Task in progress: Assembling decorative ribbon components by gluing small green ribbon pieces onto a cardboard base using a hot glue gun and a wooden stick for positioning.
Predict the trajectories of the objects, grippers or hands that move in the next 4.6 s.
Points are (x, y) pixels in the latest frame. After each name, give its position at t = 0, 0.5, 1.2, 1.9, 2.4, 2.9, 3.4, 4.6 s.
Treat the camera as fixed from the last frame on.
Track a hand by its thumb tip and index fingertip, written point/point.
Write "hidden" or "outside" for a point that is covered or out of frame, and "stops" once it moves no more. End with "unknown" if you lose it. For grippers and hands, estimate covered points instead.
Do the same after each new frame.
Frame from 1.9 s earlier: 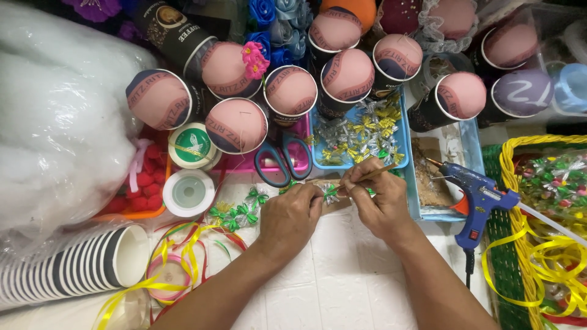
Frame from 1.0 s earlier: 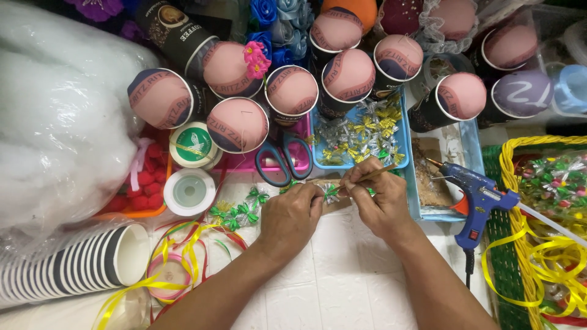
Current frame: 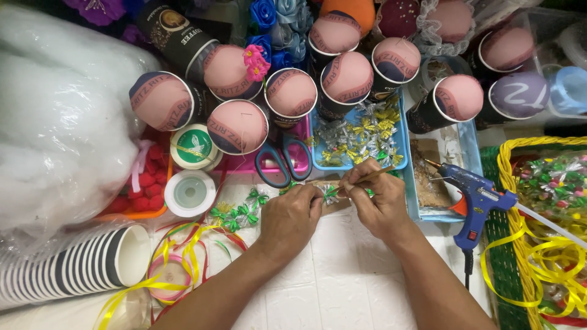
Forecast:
thin wooden stick: (367, 177) (423, 172) (382, 169) (373, 170) (385, 166) (470, 164) (474, 169) (395, 193)
green and silver ribbon bow: (330, 193) (329, 194) (329, 196) (343, 200) (300, 240) (285, 234) (285, 234) hidden
left hand: (317, 197)/(318, 195) (317, 197)/(318, 191) (318, 195)/(318, 191) (328, 198)/(328, 201) (289, 232)/(284, 237) (279, 213)/(278, 206) (357, 189)/(356, 191) (332, 200)/(334, 196)
right hand: (350, 181)/(353, 186) (393, 168)/(403, 171) (365, 173)/(370, 173) (358, 174)/(357, 176) (365, 171)/(365, 173) (435, 156)/(444, 158) (435, 157)/(445, 162) (365, 196)/(362, 201)

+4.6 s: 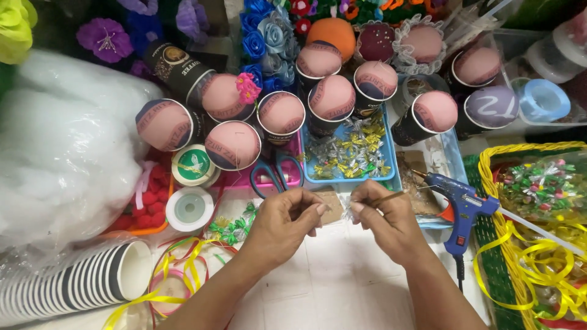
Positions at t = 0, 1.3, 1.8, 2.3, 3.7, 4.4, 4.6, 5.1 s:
thin wooden stick: (380, 200) (371, 216) (369, 209) (368, 214) (379, 202) (373, 197) (374, 194) (389, 186)
small silver ribbon bow: (349, 211) (334, 211) (336, 210) (338, 212) (342, 210) (307, 223) (308, 226) (318, 215)
left hand: (323, 209)/(325, 206) (330, 207)/(327, 219) (331, 211)/(322, 225) (332, 206)/(324, 221) (342, 215)/(337, 222) (302, 218)/(309, 213) (294, 226)/(300, 223) (311, 218)/(309, 215)
right hand: (353, 204)/(351, 209) (345, 214)/(343, 223) (343, 215)/(346, 224) (337, 219)/(355, 231) (347, 212)/(351, 217) (347, 200)/(342, 201) (358, 191)/(342, 197) (364, 178)/(345, 185)

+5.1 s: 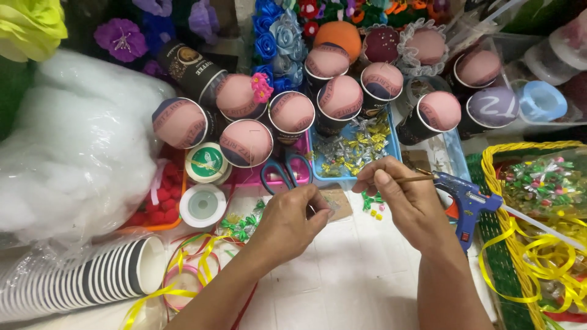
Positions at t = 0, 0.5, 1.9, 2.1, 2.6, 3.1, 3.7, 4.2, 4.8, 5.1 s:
thin wooden stick: (402, 180) (376, 191) (365, 198) (368, 197) (366, 190) (370, 182) (370, 185) (367, 191) (423, 170) (430, 168)
small silver ribbon bow: (330, 210) (337, 195) (338, 193) (340, 197) (334, 202) (338, 198) (338, 202) (340, 200) (334, 198) (338, 190)
left hand: (323, 213)/(321, 210) (335, 207)/(335, 183) (333, 190)/(331, 191) (337, 197)/(335, 195) (335, 200)/(337, 190) (334, 195)/(335, 193) (336, 201)/(338, 202) (335, 203)/(337, 209) (324, 204)/(321, 199) (347, 210)/(343, 205)
right hand: (378, 173)/(358, 180) (346, 195)/(341, 191) (338, 202)/(342, 213) (340, 201)/(349, 213) (338, 197)/(336, 204) (342, 191)/(340, 199) (342, 194)/(344, 208) (345, 199)/(346, 208) (398, 168)/(387, 172) (404, 164)/(394, 171)

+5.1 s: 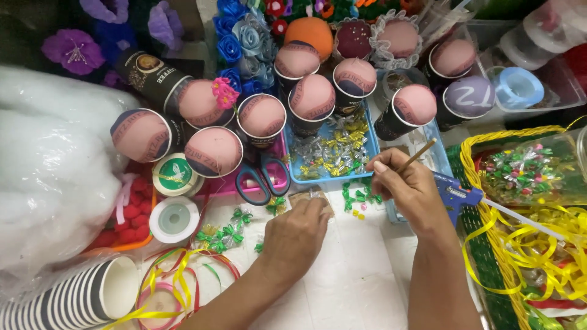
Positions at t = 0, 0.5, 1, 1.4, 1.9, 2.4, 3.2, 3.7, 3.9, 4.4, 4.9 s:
thin wooden stick: (405, 165) (408, 167) (393, 175) (366, 190) (357, 198) (352, 196) (355, 202) (339, 203) (345, 205) (341, 202) (351, 199)
small green ribbon bow: (348, 195) (348, 190) (338, 192) (329, 198) (320, 204) (316, 200) (313, 200) (311, 194) (313, 193) (316, 196) (321, 200)
left hand: (326, 212)/(321, 208) (345, 210)/(340, 206) (324, 206)/(326, 203) (317, 213)/(323, 209) (315, 206)/(314, 212) (312, 201)/(311, 209) (312, 200)/(309, 204) (307, 195)/(307, 200) (311, 197)/(308, 201) (312, 201)/(311, 203) (316, 204)/(313, 207)
right hand: (378, 163)/(369, 170) (377, 165)/(368, 171) (364, 177)/(355, 181) (336, 198)/(336, 205) (326, 206)/(328, 215) (326, 203)/(326, 207) (320, 204)/(326, 214) (308, 212)/(329, 217) (315, 208)/(323, 219) (315, 212)/(320, 214) (326, 211)/(331, 217)

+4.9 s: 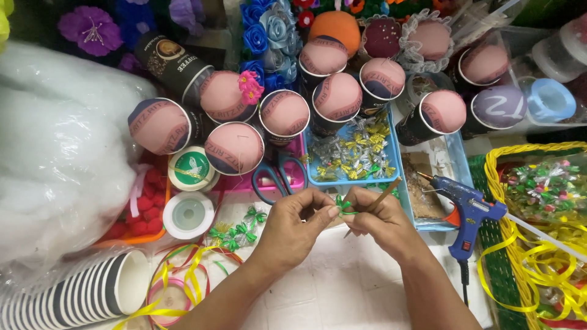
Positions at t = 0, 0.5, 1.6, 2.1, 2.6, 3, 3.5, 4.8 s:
left hand: (337, 209)/(333, 212) (340, 213)/(336, 221) (342, 213)/(343, 221) (338, 213)/(336, 224) (341, 213)/(344, 224) (334, 208)/(343, 212) (333, 207)/(331, 210) (334, 206)/(332, 216)
right hand: (346, 216)/(351, 223) (344, 219)/(348, 222) (352, 209)/(352, 212) (351, 208)/(350, 210) (346, 207)/(347, 212) (350, 200)/(354, 208) (342, 205)/(344, 213) (348, 215)/(344, 218)

